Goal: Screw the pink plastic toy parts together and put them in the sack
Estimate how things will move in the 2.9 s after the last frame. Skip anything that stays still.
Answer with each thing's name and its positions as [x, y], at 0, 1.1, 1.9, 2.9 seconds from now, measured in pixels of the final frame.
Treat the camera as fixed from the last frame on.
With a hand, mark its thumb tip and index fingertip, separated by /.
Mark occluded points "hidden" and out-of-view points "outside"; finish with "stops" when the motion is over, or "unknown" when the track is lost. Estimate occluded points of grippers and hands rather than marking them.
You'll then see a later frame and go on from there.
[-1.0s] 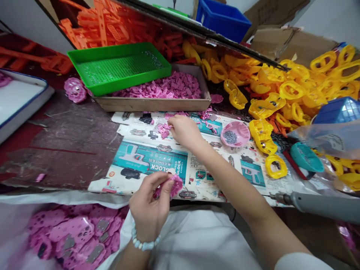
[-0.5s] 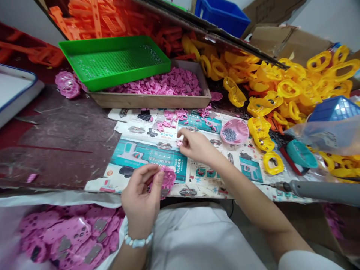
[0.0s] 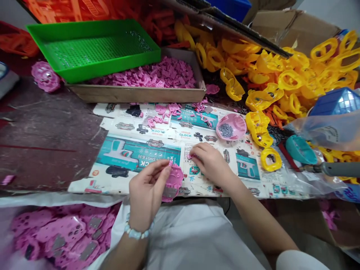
pink plastic toy shell with grey plate: [172, 182] [182, 184] [188, 202] [186, 189]
small pink plastic clip: [191, 156] [184, 181] [187, 187] [191, 197]
left hand: [169, 166]/[169, 162] [177, 185]/[181, 179] [179, 190]/[184, 183] [181, 203]/[190, 195]
right hand: [193, 156]/[190, 156] [189, 181]/[185, 178] [195, 193]/[190, 193] [197, 199]/[192, 196]

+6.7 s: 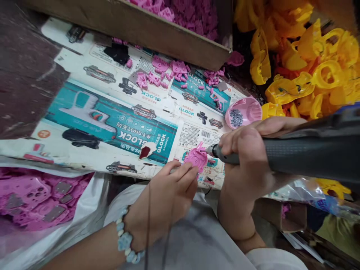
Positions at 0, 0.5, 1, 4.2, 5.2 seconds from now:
pink plastic toy shell with grey plate: [195, 162] [213, 178] [213, 178] hidden hidden
small pink plastic clip: [200, 149] [218, 155] [236, 160] hidden hidden
left hand: [191, 181]/[198, 178] [227, 144]/[225, 147] unknown

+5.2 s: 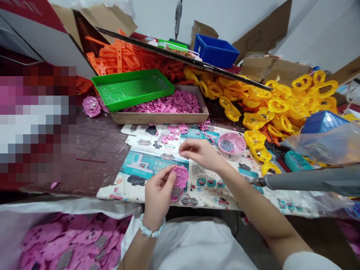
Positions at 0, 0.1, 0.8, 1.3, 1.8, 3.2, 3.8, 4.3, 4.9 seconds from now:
pink plastic toy shell with grey plate: [178, 182] [179, 182] [171, 186] [165, 192] [183, 188] [188, 191] [204, 183] [216, 179] [216, 179]
small pink plastic clip: hidden hidden hidden [183, 153] [198, 172] [191, 194] [207, 176] [214, 169] [214, 169]
grey electric screwdriver: [315, 181] [315, 181] [315, 181] [315, 181] [315, 181] [315, 181] [315, 181] [343, 167] [311, 160]
left hand: [176, 171]/[176, 166] [177, 172]/[178, 166] [173, 180]/[175, 180] [164, 181]/[164, 180] [182, 173]/[182, 172] [187, 193]/[190, 190] [200, 177]/[203, 165] [230, 144]/[229, 148] [226, 179]/[223, 182]
right hand: [180, 152]/[180, 154] [180, 165]/[178, 166] [171, 165]/[172, 167] [181, 155]/[180, 156] [201, 172]/[200, 169] [193, 192]/[192, 190] [213, 176]/[212, 176] [328, 200]/[346, 195] [303, 177]/[298, 169]

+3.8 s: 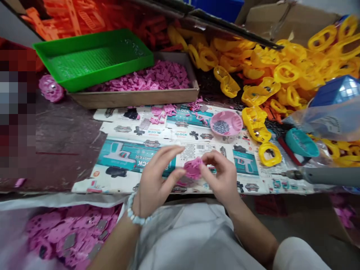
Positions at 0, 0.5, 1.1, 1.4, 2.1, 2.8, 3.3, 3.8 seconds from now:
pink plastic toy shell with grey plate: [191, 171] [207, 166] [207, 166] [207, 166] [203, 165] [203, 165] [213, 166] [227, 169]
small pink plastic clip: [196, 163] [206, 154] [206, 154] [206, 154] [205, 154] [205, 155] [210, 156] [225, 155]
grey electric screwdriver: [332, 176] outside [335, 166] [308, 177] [295, 143] [276, 98] [325, 131] outside
left hand: [184, 166]/[188, 153] [225, 125]/[224, 130] [218, 166]/[214, 169] [211, 173]/[210, 176] [206, 174]/[203, 170] [202, 184]/[208, 179] [213, 183]/[215, 177] [227, 123]/[226, 126]
right hand: [201, 163]/[200, 163] [342, 190]/outside [323, 170]/[312, 155] [285, 181]/[273, 168] [244, 136]/[251, 137] [214, 123]/[222, 127] unknown

